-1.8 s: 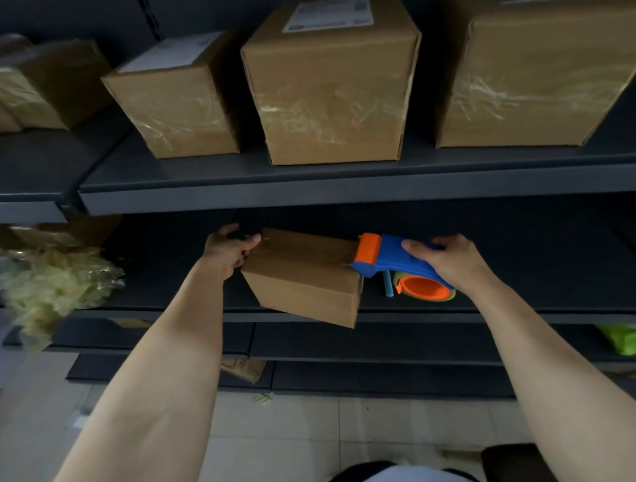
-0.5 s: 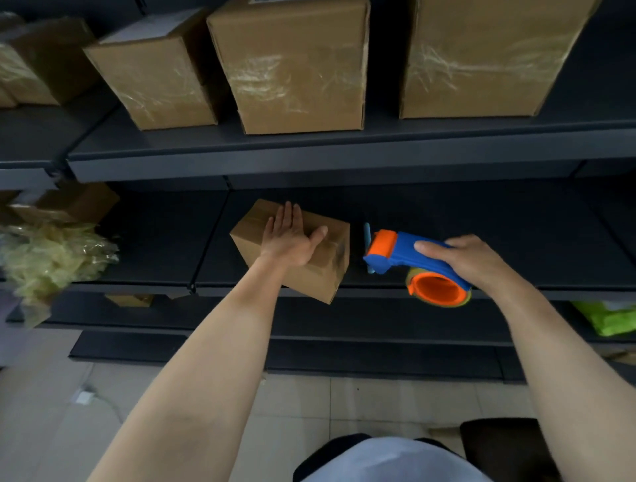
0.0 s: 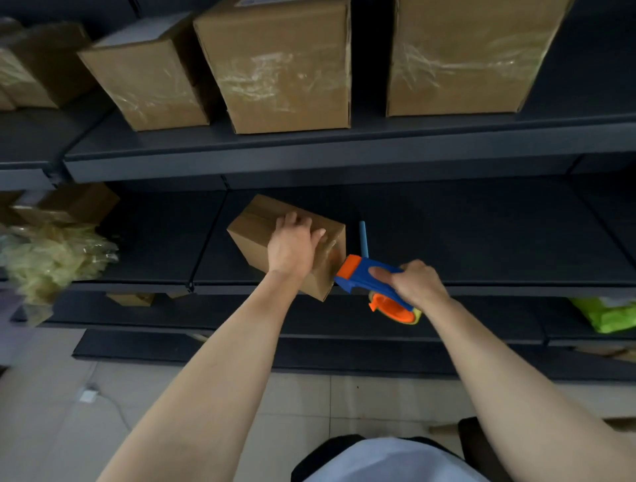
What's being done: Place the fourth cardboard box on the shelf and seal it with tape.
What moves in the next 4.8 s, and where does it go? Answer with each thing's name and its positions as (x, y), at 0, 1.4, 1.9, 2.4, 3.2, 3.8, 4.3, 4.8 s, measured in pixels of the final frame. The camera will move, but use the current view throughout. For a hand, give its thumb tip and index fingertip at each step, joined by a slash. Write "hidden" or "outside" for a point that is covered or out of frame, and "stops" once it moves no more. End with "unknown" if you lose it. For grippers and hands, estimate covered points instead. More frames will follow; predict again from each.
cardboard box with white label: (288, 245) (299, 240) (283, 236) (285, 235) (275, 236) (295, 267) (296, 258) (303, 252)
blue and orange tape dispenser: (380, 288) (369, 247) (340, 238) (348, 264) (337, 256) (302, 252) (360, 253) (399, 294)
left hand: (323, 226)/(306, 219) (288, 199)/(291, 213) (266, 181)/(253, 197) (265, 175)/(248, 180) (293, 203)/(283, 199) (255, 225)/(260, 236) (262, 212)/(259, 230) (270, 209)/(261, 213)
right hand: (368, 265)/(394, 283) (349, 210)/(387, 227) (326, 200)/(362, 222) (337, 237)/(364, 258) (332, 230)/(356, 255) (289, 228)/(322, 240) (337, 226)/(372, 234) (380, 267)/(413, 280)

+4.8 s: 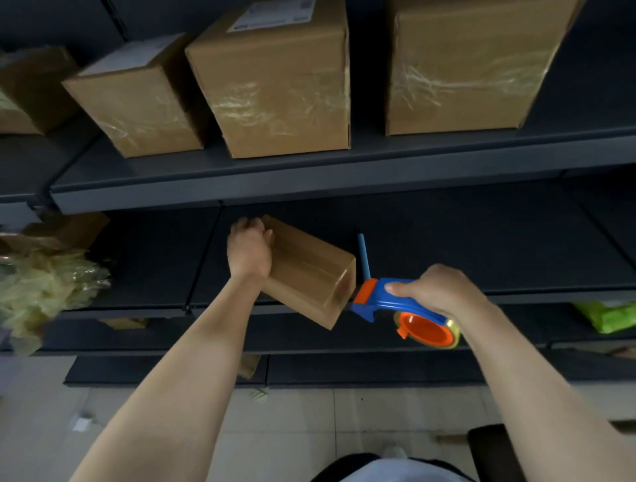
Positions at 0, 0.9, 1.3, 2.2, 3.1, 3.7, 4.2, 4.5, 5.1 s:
cardboard box with white label: (303, 270) (293, 266) (293, 266) (301, 260) (286, 261) (279, 263) (313, 279) (314, 277) (319, 272)
blue and orange tape dispenser: (405, 311) (385, 308) (383, 313) (375, 252) (395, 291) (361, 285) (326, 268) (347, 258) (424, 287)
left hand: (267, 228)/(258, 232) (344, 270)/(310, 243) (343, 264)/(312, 240) (292, 210)/(292, 222) (263, 203)/(239, 212) (308, 229)/(283, 229) (272, 242)/(268, 250) (282, 238)/(269, 236) (284, 237)/(264, 234)
right hand: (384, 284)/(418, 296) (370, 280)/(400, 296) (372, 284)/(397, 306) (350, 216)/(391, 225) (372, 259)/(407, 279) (342, 255)/(374, 270) (308, 242)/(341, 246) (324, 232)/(355, 240) (397, 267)/(434, 270)

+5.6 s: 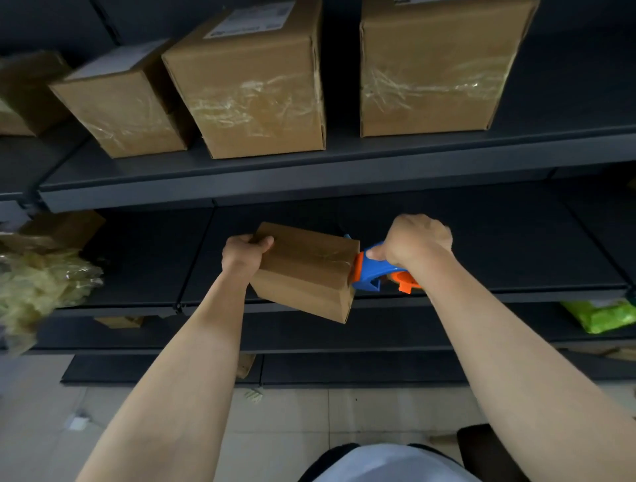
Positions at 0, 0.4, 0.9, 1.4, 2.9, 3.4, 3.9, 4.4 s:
cardboard box with white label: (305, 271) (306, 271) (306, 270) (304, 269) (305, 270) (305, 270) (296, 274) (272, 274)
blue and orange tape dispenser: (386, 269) (429, 250) (422, 260) stops
left hand: (271, 236)/(253, 234) (271, 235)/(254, 233) (280, 234)/(253, 234) (285, 230)/(249, 244) (252, 231)/(251, 237) (253, 234)/(252, 236) (241, 243)/(239, 237) (265, 287)/(239, 258)
right hand: (368, 252)/(402, 244) (415, 265)/(434, 251) (315, 239)/(351, 253) (330, 237)/(351, 252) (356, 242)/(356, 253) (357, 248)/(352, 254) (335, 281)/(349, 272) (285, 292)/(312, 272)

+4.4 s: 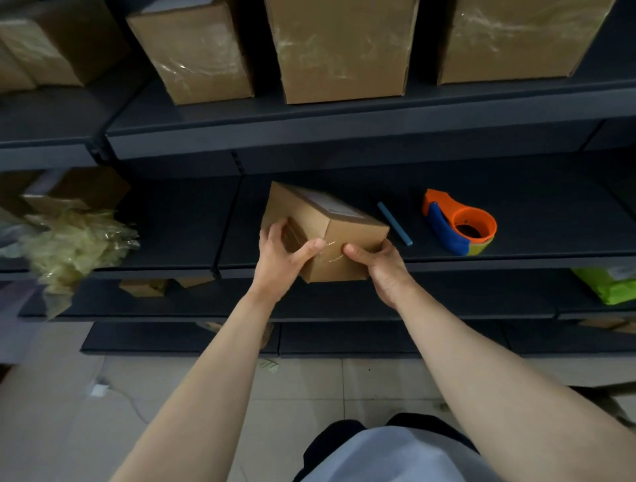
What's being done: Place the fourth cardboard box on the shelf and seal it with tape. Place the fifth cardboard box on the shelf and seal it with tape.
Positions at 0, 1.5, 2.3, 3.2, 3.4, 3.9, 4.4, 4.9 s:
cardboard box with white label: (324, 232) outside outside outside stops
left hand: (326, 240)/(288, 217) outside outside outside outside outside outside outside/(623, 419)
right hand: (342, 247)/(357, 233) outside outside outside outside outside outside outside

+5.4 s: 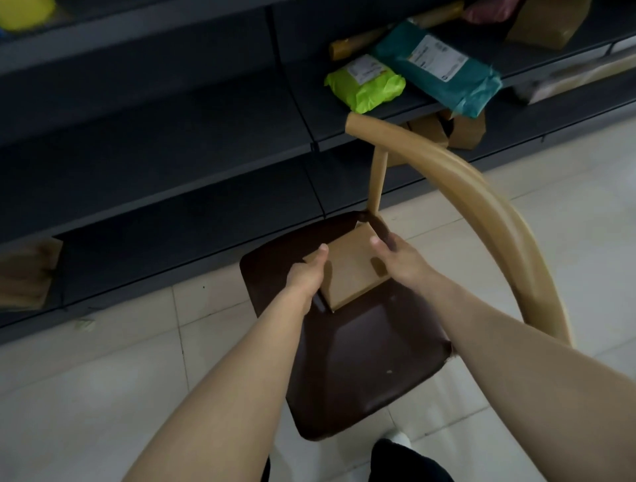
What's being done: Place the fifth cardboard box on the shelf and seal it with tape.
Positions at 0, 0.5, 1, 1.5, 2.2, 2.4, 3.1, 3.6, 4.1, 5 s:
small cardboard box: (350, 266) (326, 236) outside outside outside outside outside outside outside outside
left hand: (325, 243)/(308, 263) (276, 209)/(276, 233) outside outside outside outside outside outside outside outside
right hand: (372, 233)/(386, 231) (362, 197)/(361, 206) outside outside outside outside outside outside outside outside

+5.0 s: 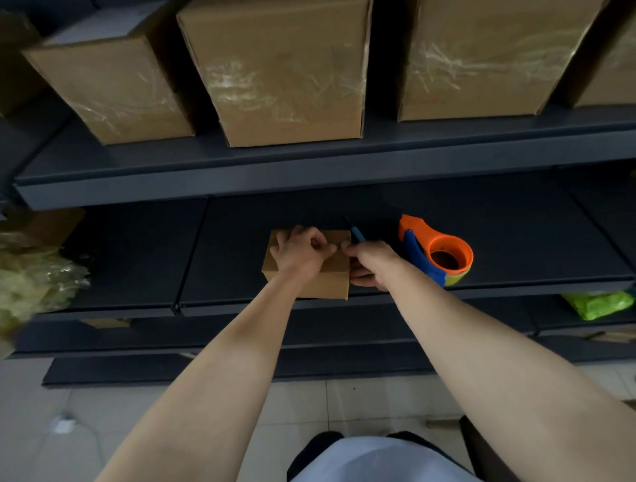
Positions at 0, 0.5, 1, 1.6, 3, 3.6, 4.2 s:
blue and orange tape dispenser: (436, 251) (436, 249) (418, 231) (408, 255) (410, 258) (401, 262) (420, 265)
left hand: (333, 242)/(325, 245) (333, 242)/(329, 243) (344, 243)/(334, 245) (327, 224)/(328, 227) (309, 234)/(300, 240) (324, 232)/(319, 230) (340, 241)/(319, 219)
right hand: (340, 245)/(345, 255) (412, 242)/(426, 239) (427, 244)/(424, 244) (423, 216)/(435, 253) (392, 232)/(428, 249) (382, 237)/(413, 254) (416, 242)/(438, 265)

